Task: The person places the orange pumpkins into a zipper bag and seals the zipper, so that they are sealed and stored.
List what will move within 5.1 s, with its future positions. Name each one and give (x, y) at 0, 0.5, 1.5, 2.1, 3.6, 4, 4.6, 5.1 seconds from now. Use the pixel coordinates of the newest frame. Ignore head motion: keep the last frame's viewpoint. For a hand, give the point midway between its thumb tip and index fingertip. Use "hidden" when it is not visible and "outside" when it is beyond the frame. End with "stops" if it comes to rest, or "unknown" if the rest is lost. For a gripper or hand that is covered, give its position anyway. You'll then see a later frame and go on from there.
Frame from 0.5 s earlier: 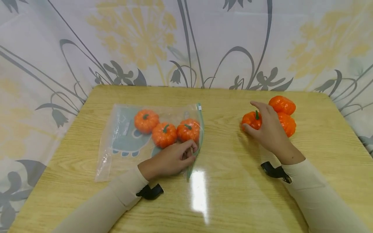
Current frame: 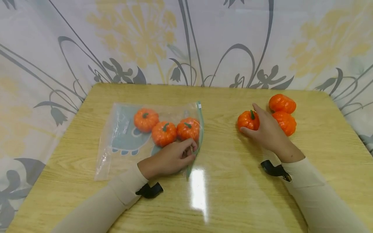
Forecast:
small orange pumpkin: (249, 122) (245, 124) (225, 136) (219, 143) (214, 147) (212, 148) (211, 148) (208, 144)
right hand: (248, 116) (243, 122) (224, 135) (217, 142) (213, 146) (211, 148) (211, 147) (209, 143)

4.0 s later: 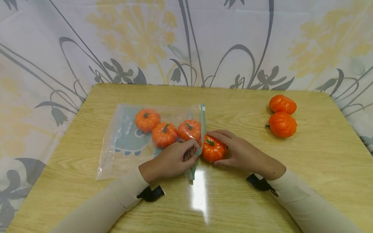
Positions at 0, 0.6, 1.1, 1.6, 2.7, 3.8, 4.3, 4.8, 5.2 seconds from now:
small orange pumpkin: (213, 148) (212, 148) (208, 145) (202, 142) (198, 133) (191, 133) stops
right hand: (211, 148) (211, 148) (210, 144) (203, 141) (206, 133) (205, 135) (207, 134) (217, 126) (234, 123)

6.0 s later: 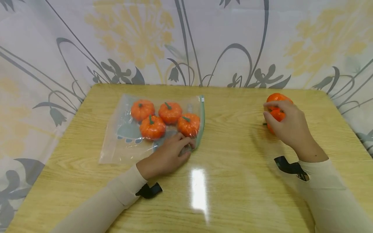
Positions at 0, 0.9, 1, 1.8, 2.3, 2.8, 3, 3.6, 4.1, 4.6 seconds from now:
clear zipper bag: (154, 127) (157, 122) (158, 122) (159, 122) stops
small orange pumpkin: (277, 119) (274, 121) (273, 121) (256, 126) (238, 129) (235, 130) (233, 131) (229, 130) (225, 131) (220, 132)
left hand: (194, 152) (193, 148) (193, 148) (194, 144) (193, 143) (194, 144) (194, 143) (195, 144) stops
right hand: (265, 110) (270, 120) (269, 120) (252, 119) (238, 123) (234, 123) (233, 125) (229, 125) (226, 130) (225, 131)

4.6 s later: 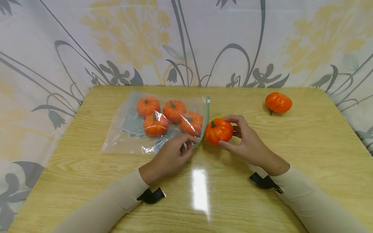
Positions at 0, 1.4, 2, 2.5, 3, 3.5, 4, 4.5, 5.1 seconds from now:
small orange pumpkin: (192, 124) (189, 126) (184, 124) (181, 125) (175, 125) stops
small orange pumpkin: (219, 132) (210, 136) (206, 135) (203, 136) (201, 137) (199, 138) (197, 140) (195, 140) (193, 141)
right hand: (224, 131) (214, 135) (209, 136) (207, 137) (206, 138) (205, 139) (205, 138) (204, 139) (203, 143)

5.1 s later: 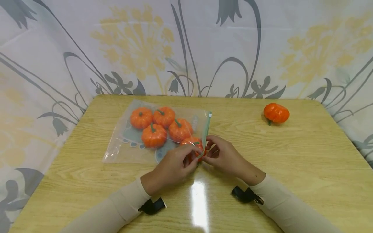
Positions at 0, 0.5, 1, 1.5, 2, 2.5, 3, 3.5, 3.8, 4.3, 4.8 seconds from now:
small orange pumpkin: (194, 148) (192, 149) (192, 148) (188, 147) stops
right hand: (204, 150) (204, 148) (206, 147) (205, 149) (203, 151) (213, 140) (243, 120) (259, 114) (263, 113) (269, 113) (273, 114)

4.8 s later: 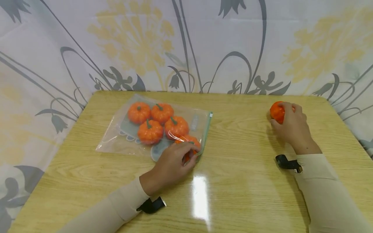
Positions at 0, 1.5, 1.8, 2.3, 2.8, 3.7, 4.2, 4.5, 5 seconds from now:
small orange pumpkin: (280, 112) (281, 115) (278, 115) (268, 117) (262, 116) (246, 118) (234, 126) (227, 130) (223, 134)
right hand: (277, 112) (279, 111) (275, 112) (266, 112) (258, 111) (246, 116) (231, 124) (225, 129) (222, 133)

